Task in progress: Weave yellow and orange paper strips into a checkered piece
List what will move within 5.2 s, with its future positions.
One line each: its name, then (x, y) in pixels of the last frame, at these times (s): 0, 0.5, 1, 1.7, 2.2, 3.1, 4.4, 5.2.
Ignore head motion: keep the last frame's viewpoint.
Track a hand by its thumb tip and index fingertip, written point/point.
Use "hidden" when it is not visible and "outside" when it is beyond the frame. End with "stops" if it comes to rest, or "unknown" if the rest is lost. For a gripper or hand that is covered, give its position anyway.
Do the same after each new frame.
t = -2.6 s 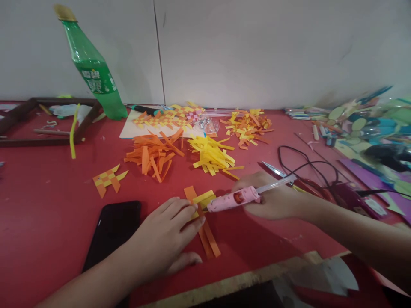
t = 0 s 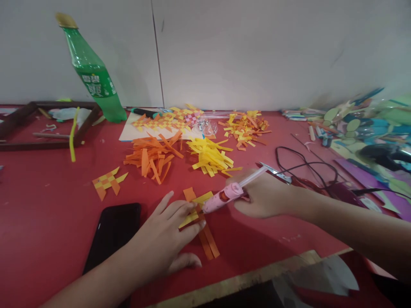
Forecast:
pink hot glue gun: (225, 198) (218, 209) (301, 158) (279, 181) stops
yellow and orange paper strip weave: (199, 214) (199, 214) (200, 212) (199, 213) (199, 223) (200, 220) (198, 213) (200, 211)
left hand: (201, 263)/(205, 223) (202, 262)/(207, 223) (201, 264)/(205, 223) (201, 264)/(204, 225) (200, 266)/(204, 222) (200, 265)/(200, 227) (202, 266)/(200, 228) (202, 264)/(207, 214)
right hand: (239, 198)/(242, 201) (231, 208)/(237, 205) (315, 151)/(297, 146) (253, 192)/(239, 192) (199, 220)/(195, 223) (208, 221)/(200, 220) (208, 210)/(202, 208) (214, 197)/(210, 198)

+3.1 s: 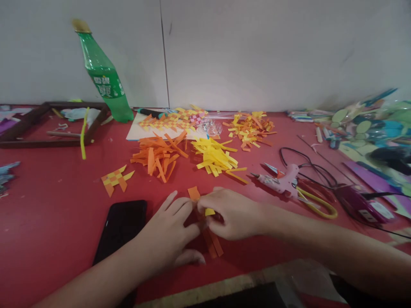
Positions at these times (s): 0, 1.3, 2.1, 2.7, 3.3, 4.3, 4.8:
yellow and orange paper strip weave: (204, 219) (202, 212) (204, 209) (203, 210) (208, 211) (201, 211) (201, 212)
left hand: (204, 263)/(204, 226) (205, 264)/(204, 227) (206, 262)/(211, 213) (205, 263)/(205, 214) (211, 265)/(204, 207) (205, 240)/(202, 213) (206, 245)/(203, 213)
right hand: (212, 220)/(205, 219) (212, 209)/(206, 207) (218, 197)/(215, 198) (215, 202)/(208, 203) (217, 205)/(209, 205) (205, 225)/(204, 210) (205, 219)/(203, 214)

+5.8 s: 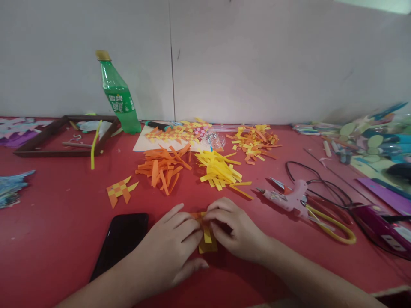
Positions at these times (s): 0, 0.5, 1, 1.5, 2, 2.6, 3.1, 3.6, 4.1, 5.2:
left hand: (208, 264)/(203, 238) (210, 276)/(202, 240) (210, 275)/(202, 238) (206, 279)/(204, 236) (208, 284)/(206, 230) (210, 282)/(207, 230) (210, 280)/(205, 230) (210, 284)/(207, 231) (211, 294)/(212, 225) (195, 239)/(184, 196)
right hand: (212, 223)/(204, 222) (211, 230)/(207, 230) (212, 222)/(208, 225) (208, 217)/(208, 221) (208, 215)/(206, 216) (215, 229)/(211, 235) (213, 230)/(213, 238) (216, 229)/(216, 239) (184, 163)/(181, 153) (206, 217)/(206, 220)

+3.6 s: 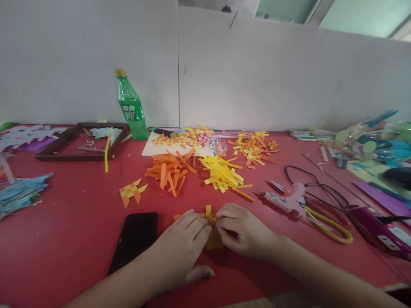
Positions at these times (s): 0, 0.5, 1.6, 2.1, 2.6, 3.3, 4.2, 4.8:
orange paper strip: hidden hidden (223, 214) (222, 212) (220, 211) hidden (225, 249) (220, 242)
left hand: (217, 278)/(213, 230) (218, 286)/(217, 224) (203, 234)/(192, 196) (206, 240)/(214, 230) (200, 229)/(203, 229) (202, 232)/(204, 231) (206, 238)/(213, 235) (201, 233)/(205, 225)
right hand: (221, 227)/(221, 237) (190, 167)/(186, 158) (212, 215)/(212, 218) (213, 236)/(213, 238) (219, 222)/(215, 213) (217, 236)/(213, 239) (218, 228)/(211, 230) (220, 226)/(208, 221)

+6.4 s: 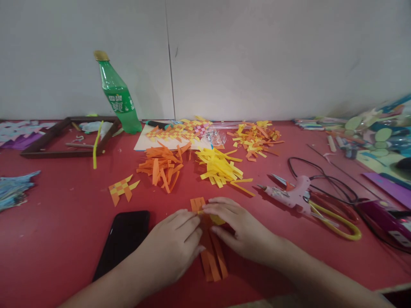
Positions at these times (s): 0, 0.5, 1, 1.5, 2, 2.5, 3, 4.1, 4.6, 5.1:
left hand: (205, 244)/(203, 232) (213, 287)/(210, 233) (212, 295)/(208, 233) (209, 293)/(206, 232) (211, 286)/(205, 227) (209, 287)/(203, 227) (213, 296)/(205, 229) (216, 299)/(207, 226) (217, 296)/(205, 226) (217, 293)/(202, 225)
right hand: (216, 226)/(202, 213) (216, 220)/(203, 212) (217, 220)/(203, 210) (214, 221)/(204, 211) (210, 224)/(201, 219) (211, 227)/(202, 219) (212, 228)/(204, 221) (226, 225)/(209, 223) (226, 227)/(208, 220) (226, 229)/(206, 222)

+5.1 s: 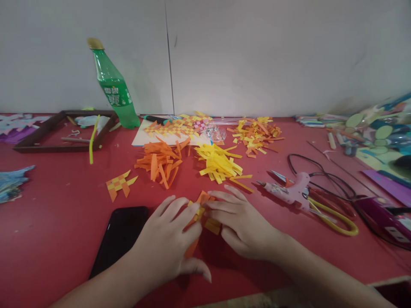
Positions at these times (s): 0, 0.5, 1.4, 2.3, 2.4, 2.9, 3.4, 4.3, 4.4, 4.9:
left hand: (215, 287)/(200, 221) (211, 278)/(199, 220) (188, 229)/(196, 228) (185, 234)/(198, 228) (184, 233)/(198, 227) (185, 234)/(200, 227) (185, 234)/(199, 228) (186, 237)/(201, 223) stops
right hand: (225, 225)/(204, 217) (225, 227)/(208, 223) (215, 220)/(205, 219) (212, 216)/(207, 219) stops

